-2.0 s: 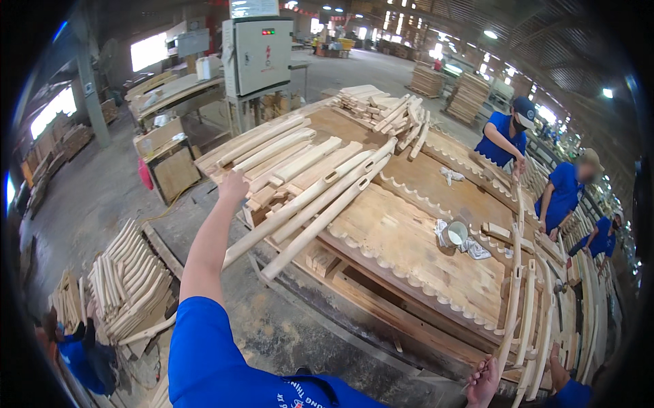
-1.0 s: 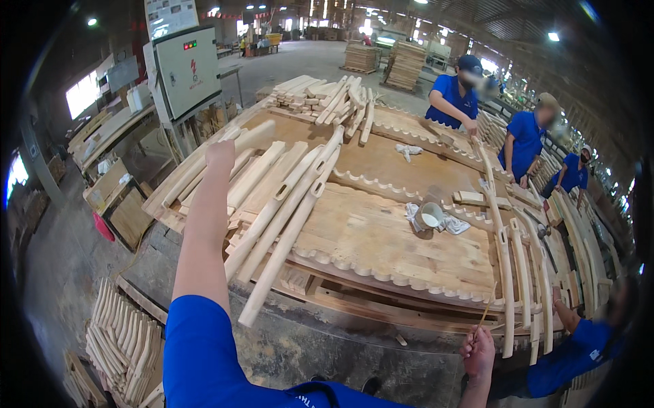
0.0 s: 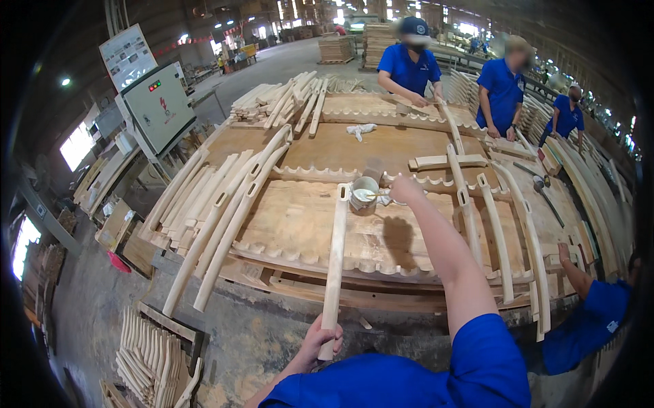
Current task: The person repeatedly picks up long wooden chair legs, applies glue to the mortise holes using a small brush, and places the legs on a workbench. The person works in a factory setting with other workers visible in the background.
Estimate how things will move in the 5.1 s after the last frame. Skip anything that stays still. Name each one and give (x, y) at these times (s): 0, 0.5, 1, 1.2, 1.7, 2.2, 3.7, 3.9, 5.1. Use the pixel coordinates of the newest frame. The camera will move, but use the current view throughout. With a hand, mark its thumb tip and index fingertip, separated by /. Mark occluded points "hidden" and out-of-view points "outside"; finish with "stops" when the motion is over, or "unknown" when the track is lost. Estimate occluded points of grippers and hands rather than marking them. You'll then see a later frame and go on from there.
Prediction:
small thin glue brush: (382, 194) (385, 199) (386, 197) (393, 200) (388, 195) (355, 214) stops
short wooden leg with end mortise: (335, 267) (333, 272) (330, 284) stops
left hand: (334, 332)/(340, 313) (335, 338)/(342, 329) (328, 346)/(332, 341) (328, 345)/(331, 340) (328, 341)/(336, 340) stops
right hand: (393, 190)/(395, 189) (390, 203)/(394, 202) (398, 198)/(400, 197) (400, 202)/(403, 201) (397, 197)/(398, 198) (369, 215)/(368, 221) (366, 213)/(370, 213) stops

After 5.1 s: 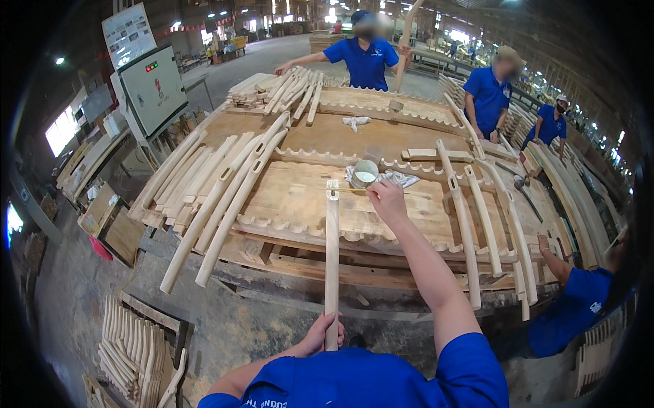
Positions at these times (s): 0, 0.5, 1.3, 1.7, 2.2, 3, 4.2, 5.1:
small thin glue brush: (356, 189) (357, 181) (362, 193) (331, 181) (332, 169) (335, 167) (551, 365) (519, 290)
short wooden leg with end mortise: (332, 262) (332, 263) (333, 262) (337, 264) (338, 259) (333, 261) (498, 210) (504, 218)
left hand: (333, 314)/(339, 316) (332, 313)/(339, 315) (334, 313)/(339, 313) (340, 313)/(343, 311) (339, 310)/(343, 310) (328, 307)/(332, 311) (504, 233)/(496, 227) (228, 216)/(212, 203)
right hand: (369, 193)/(371, 192) (368, 184)/(371, 185) (376, 194)/(379, 194) (333, 174)/(335, 172) (338, 176)/(339, 173) (337, 160)/(339, 157) (546, 372)/(542, 371) (522, 288)/(517, 290)

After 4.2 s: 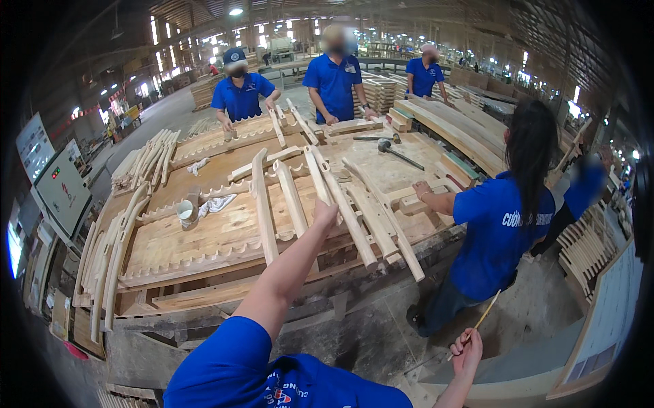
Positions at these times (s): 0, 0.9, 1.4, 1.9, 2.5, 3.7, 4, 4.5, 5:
small thin glue brush: (480, 319) (343, 261) (200, 238) (181, 195) (187, 197) (204, 215) (206, 207) (195, 210) (182, 243)
short wooden leg with end mortise: (322, 188) (301, 197) stops
long curved wooden chair leg: (104, 255) (104, 255) (105, 238) (140, 250) (176, 270) (171, 252) (160, 241) (164, 247) (161, 250)
left hand: (336, 207)/(328, 205) (116, 277)/(107, 272) (110, 301)/(104, 301) (138, 322)/(129, 318) (192, 339)/(184, 339) (201, 320)/(203, 323) (194, 303)/(196, 308) (194, 315)/(194, 317) (192, 314)/(193, 317)
right hand: (477, 330)/(469, 332) (344, 257)/(340, 262) (208, 246)/(209, 252) (177, 213)/(178, 213) (188, 192)/(194, 191) (210, 219)/(213, 221) (212, 208)/(215, 206) (199, 209)/(202, 211) (188, 238)/(194, 245)

